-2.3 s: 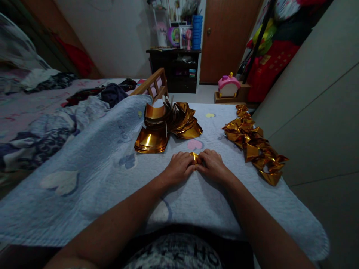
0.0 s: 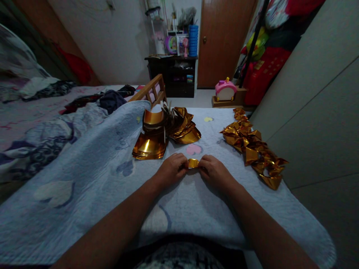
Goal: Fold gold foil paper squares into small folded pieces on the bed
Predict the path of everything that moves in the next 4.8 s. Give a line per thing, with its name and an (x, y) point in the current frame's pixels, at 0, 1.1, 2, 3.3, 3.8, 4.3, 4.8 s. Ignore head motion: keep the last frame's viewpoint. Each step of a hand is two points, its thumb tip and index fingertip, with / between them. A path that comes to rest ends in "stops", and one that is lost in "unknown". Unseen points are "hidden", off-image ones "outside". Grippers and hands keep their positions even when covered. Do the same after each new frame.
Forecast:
left hand: (185, 169)/(186, 169) (188, 164)/(188, 165) (189, 163)/(182, 166) (187, 163)/(183, 165) (185, 161)/(183, 162) (190, 163)/(193, 162) (190, 163)/(194, 160)
right hand: (201, 168)/(197, 171) (199, 164)/(200, 168) (202, 164)/(203, 166) (192, 164)/(196, 164) (193, 161)/(195, 161) (194, 162)/(195, 160) (199, 163)/(199, 150)

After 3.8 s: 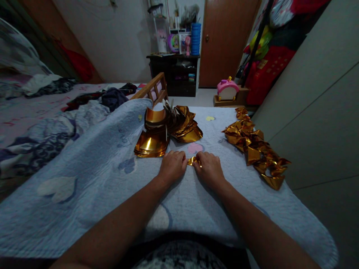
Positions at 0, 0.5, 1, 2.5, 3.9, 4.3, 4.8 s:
small folded gold foil paper: (192, 161) (193, 161) (196, 162) (197, 161) (198, 155) (199, 156) (198, 160)
left hand: (187, 159)/(185, 161) (192, 162)/(194, 160) (191, 162)/(196, 159) (193, 164)/(194, 165) (192, 154)/(195, 154) (192, 155)/(195, 154) (192, 158)/(194, 153)
right hand: (194, 160)/(197, 160) (196, 161)/(197, 159) (200, 162)/(200, 149) (203, 163)/(204, 165) (205, 159)/(201, 158) (208, 155)/(206, 155) (204, 162)/(203, 157)

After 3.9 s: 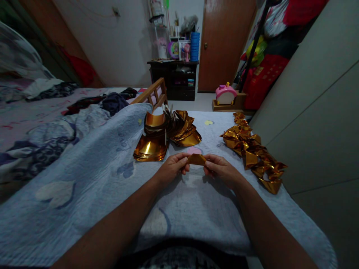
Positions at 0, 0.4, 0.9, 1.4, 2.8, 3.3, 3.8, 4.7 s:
small folded gold foil paper: (196, 159) (198, 160) (197, 164) stops
left hand: (191, 159)/(194, 158) (191, 159)/(193, 158) (191, 163)/(193, 157) (194, 169)/(194, 161) (192, 167)/(193, 165) (188, 164)/(187, 165) stops
right hand: (203, 163)/(200, 162) (206, 160)/(204, 159) (203, 166)/(201, 161) (203, 167)/(202, 162) (205, 167)/(203, 162) (206, 171)/(203, 165) (206, 171)/(203, 167) (204, 170)/(204, 168)

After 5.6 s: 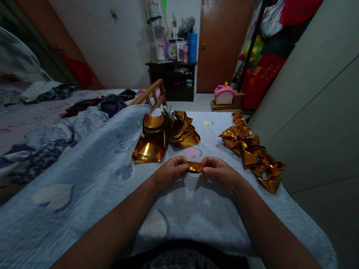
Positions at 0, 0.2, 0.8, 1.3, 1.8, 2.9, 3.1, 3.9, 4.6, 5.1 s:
small folded gold foil paper: (195, 167) (195, 164) (195, 164) (195, 164) (194, 165) (195, 166) (194, 167) (194, 164) (195, 159) (195, 159)
left hand: (189, 167)/(186, 167) (189, 164)/(189, 158) (189, 164)/(187, 162) (189, 164)/(186, 162) (189, 163)/(187, 161) (189, 165)/(187, 164) (189, 166)/(187, 163) (187, 161)/(186, 161) (188, 157)/(187, 157) (190, 157)/(187, 161)
right hand: (203, 171)/(202, 168) (203, 168)/(203, 167) (204, 165)/(201, 165) (202, 165)/(201, 165) (202, 162)/(202, 166) (204, 166)/(205, 164) (203, 167)/(205, 165) (202, 167)/(202, 162) (199, 168)/(200, 158) (203, 166)/(198, 158)

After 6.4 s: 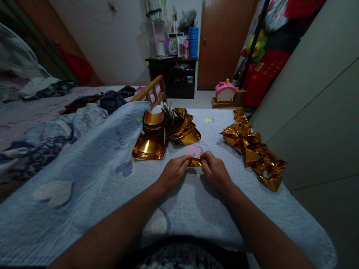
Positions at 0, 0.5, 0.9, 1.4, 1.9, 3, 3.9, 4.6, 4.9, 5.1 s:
left hand: (192, 163)/(197, 160) (192, 163)/(197, 159) (192, 162)/(198, 161) (190, 160)/(196, 159) (190, 166)/(194, 151) (190, 158)/(189, 161) (187, 156)/(186, 160) stops

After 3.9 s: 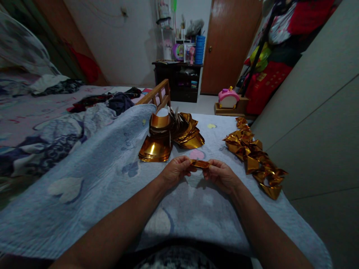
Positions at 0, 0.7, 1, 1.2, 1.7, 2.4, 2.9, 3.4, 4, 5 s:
left hand: (193, 161)/(190, 164) (192, 161)/(189, 164) (192, 163)/(189, 166) (192, 163)/(189, 166) (192, 164)/(188, 166) (191, 165)/(189, 167) (192, 166)/(190, 167) (191, 165)/(189, 168) (192, 164)/(188, 166) (191, 168)/(190, 152)

